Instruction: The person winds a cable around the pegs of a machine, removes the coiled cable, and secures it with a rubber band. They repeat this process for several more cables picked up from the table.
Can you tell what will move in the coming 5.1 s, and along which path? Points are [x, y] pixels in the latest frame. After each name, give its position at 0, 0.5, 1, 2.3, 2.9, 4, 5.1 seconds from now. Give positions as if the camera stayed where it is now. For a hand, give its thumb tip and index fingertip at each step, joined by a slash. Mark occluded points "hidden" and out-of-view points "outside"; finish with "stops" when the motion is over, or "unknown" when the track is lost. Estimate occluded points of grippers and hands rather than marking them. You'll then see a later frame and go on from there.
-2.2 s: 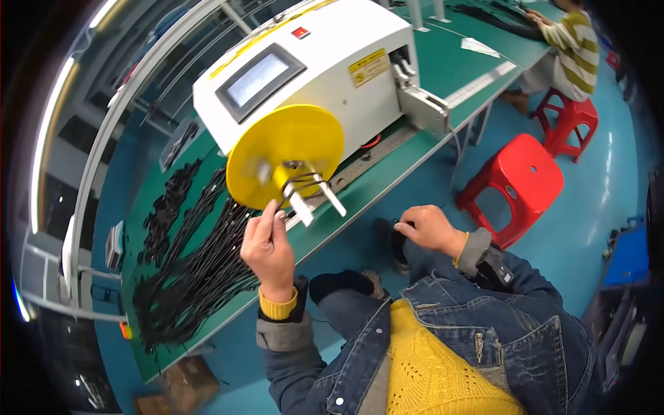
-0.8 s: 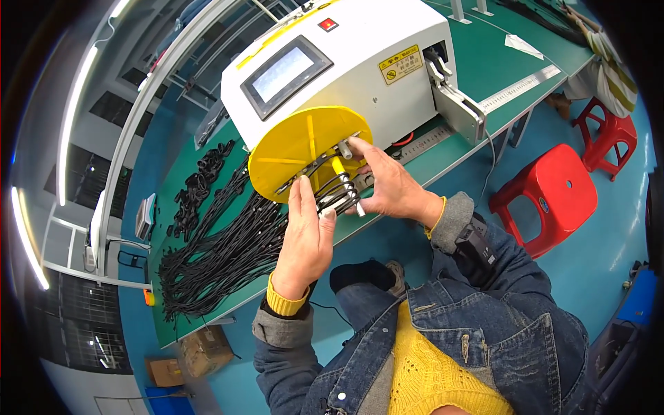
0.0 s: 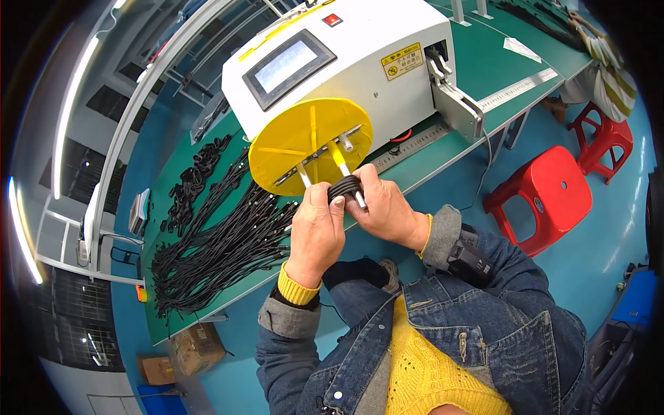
black cable: [342, 189] [369, 261] [373, 271] [387, 273] [386, 276] [351, 255] [367, 264]
black rubber band: [367, 174] [367, 174] [367, 174] [367, 174] [367, 174] [356, 232] [376, 263]
left hand: [341, 201]/[329, 188] [354, 239]/[360, 238] [379, 256]/[388, 266] [398, 284]/[395, 290] [405, 287]/[403, 288] [361, 247]/[363, 249] [383, 272]/[383, 258]
right hand: [348, 199]/[355, 178] [375, 247]/[376, 235] [376, 257]/[381, 250] [388, 268]/[387, 264] [389, 270]/[387, 261] [362, 228]/[365, 229] [380, 264]/[380, 256]

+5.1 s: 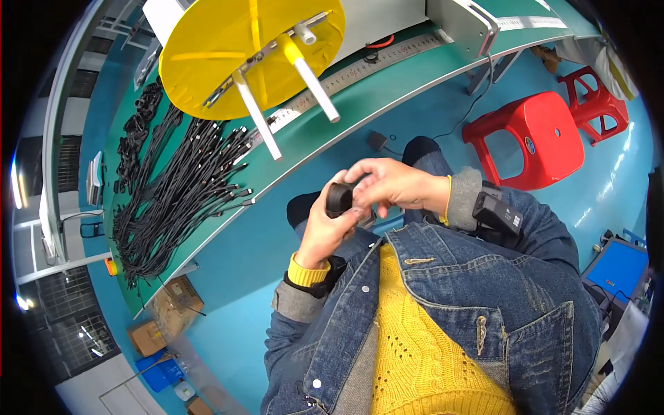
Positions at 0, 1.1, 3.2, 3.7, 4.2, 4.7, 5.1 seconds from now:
black cable: [339, 200] [118, 178] hidden hidden hidden hidden hidden
black cable: hidden hidden [253, 69] [242, 97] [277, 96] [293, 86] [288, 91]
left hand: [360, 210]/[359, 191] [148, 182]/[153, 179] [229, 107]/[229, 105] [224, 120]/[220, 107] [251, 144]/[240, 122] [280, 113]/[261, 74] [268, 119]/[234, 72]
right hand: [355, 199]/[354, 189] [368, 206]/[380, 206] [366, 101]/[375, 100] [379, 136]/[386, 136] [390, 145]/[393, 143] [321, 114]/[331, 108] [310, 109]/[317, 25]

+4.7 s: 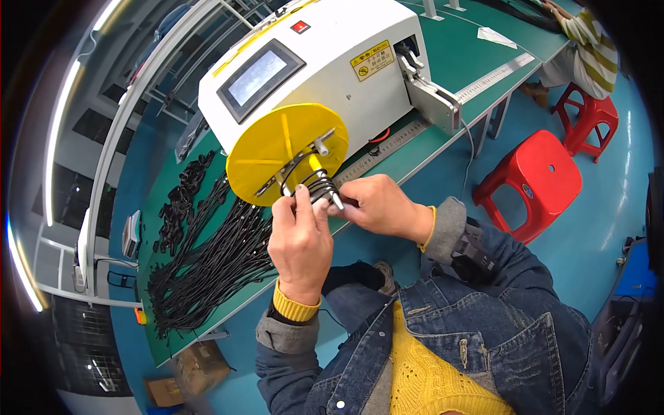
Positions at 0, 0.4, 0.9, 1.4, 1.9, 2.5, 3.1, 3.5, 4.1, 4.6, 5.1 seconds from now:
black cable: [317, 187] [314, 192] [319, 193] [341, 217] [364, 275] [373, 286] [373, 270] [372, 271] [354, 244] [343, 245] [357, 263]
black rubber band: [375, 151] [375, 151] [375, 151] [375, 151] [375, 151] [375, 151] [375, 151] [375, 151] [366, 160] [349, 225] [372, 262]
left hand: [310, 206]/[297, 181] [302, 210]/[278, 176] [314, 204]/[301, 184] [341, 230]/[328, 220] [357, 251]/[374, 255] [389, 281]/[390, 285] [388, 282]/[386, 286] [390, 278]/[387, 282] [372, 235]/[371, 243] [352, 230]/[354, 234] [371, 263]/[369, 262]
right hand: [338, 206]/[345, 200] [331, 202]/[330, 140] [329, 206]/[328, 160] [343, 224]/[348, 205] [362, 260]/[367, 251] [378, 270]/[379, 259] [373, 269]/[370, 261] [378, 255]/[365, 245] [372, 161]/[374, 158] [354, 220]/[360, 228] [382, 260]/[375, 265]

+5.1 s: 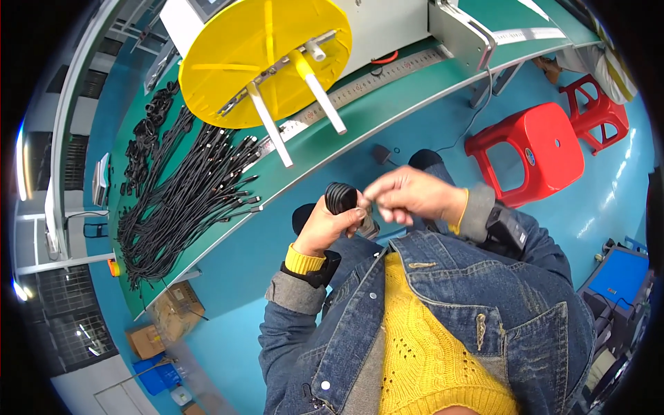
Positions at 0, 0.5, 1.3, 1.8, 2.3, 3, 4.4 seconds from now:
black cable: [344, 204] [340, 204] [351, 208] [348, 204] [132, 148] hidden hidden
black cable: hidden hidden hidden hidden hidden [221, 218] [269, 91]
left hand: [361, 206]/[359, 204] [357, 213]/[365, 201] [355, 207]/[369, 216] [371, 220]/[364, 213] [161, 180]/[162, 173] [215, 213]/[214, 212] [243, 121]/[245, 114]
right hand: [376, 204]/[367, 209] [362, 190]/[358, 187] [336, 188]/[354, 189] [337, 207]/[350, 199] [345, 215]/[361, 216] [365, 209]/[363, 195] [330, 80]/[351, 81]

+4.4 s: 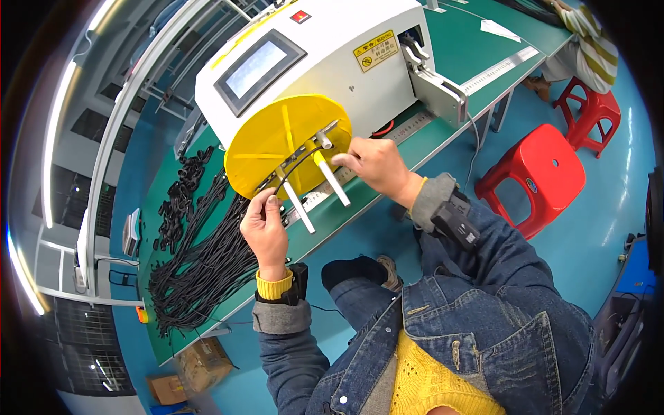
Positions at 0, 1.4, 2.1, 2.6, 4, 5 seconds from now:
black cable: [290, 170] [309, 185] [313, 181] [323, 189] [372, 258] [366, 264]
left hand: [272, 195]/[273, 189] [303, 205]/[290, 185] [308, 205]/[287, 170] [324, 201]/[309, 187] [386, 260]/[388, 272] [383, 263]/[379, 268]
right hand: [337, 158]/[354, 157] [373, 206]/[390, 205] [332, 197]/[327, 132] [327, 199]/[327, 156] [368, 259]/[367, 250] [382, 143]/[380, 138]

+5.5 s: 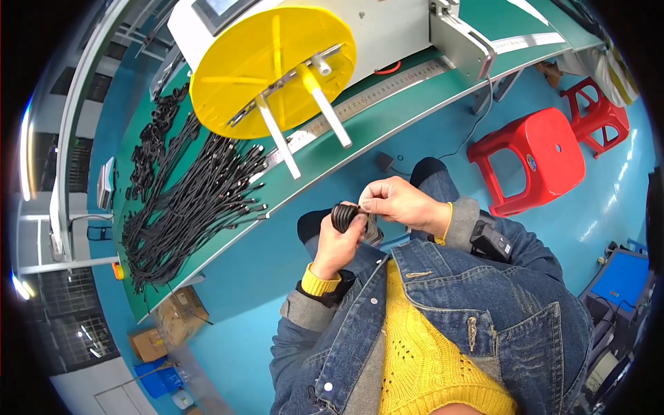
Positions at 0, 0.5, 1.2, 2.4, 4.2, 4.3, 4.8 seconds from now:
black cable: [347, 219] [353, 227] [340, 237] hidden hidden hidden hidden
black rubber band: [360, 206] [364, 220] hidden hidden hidden hidden hidden
bunch of black rubber bands: hidden hidden hidden [244, 64] [174, 223] [198, 222] [344, 140]
left hand: [356, 213]/[356, 209] [366, 236]/[365, 233] [360, 264]/[364, 229] [195, 100]/[185, 88] [163, 219]/[161, 208] [181, 208]/[182, 211] [324, 128]/[332, 131]
right hand: [362, 208]/[363, 216] [364, 211]/[352, 204] [333, 215]/[343, 204] [339, 172]/[347, 165] [392, 176]/[386, 168] [403, 178]/[397, 170] [454, 197]/[446, 194]

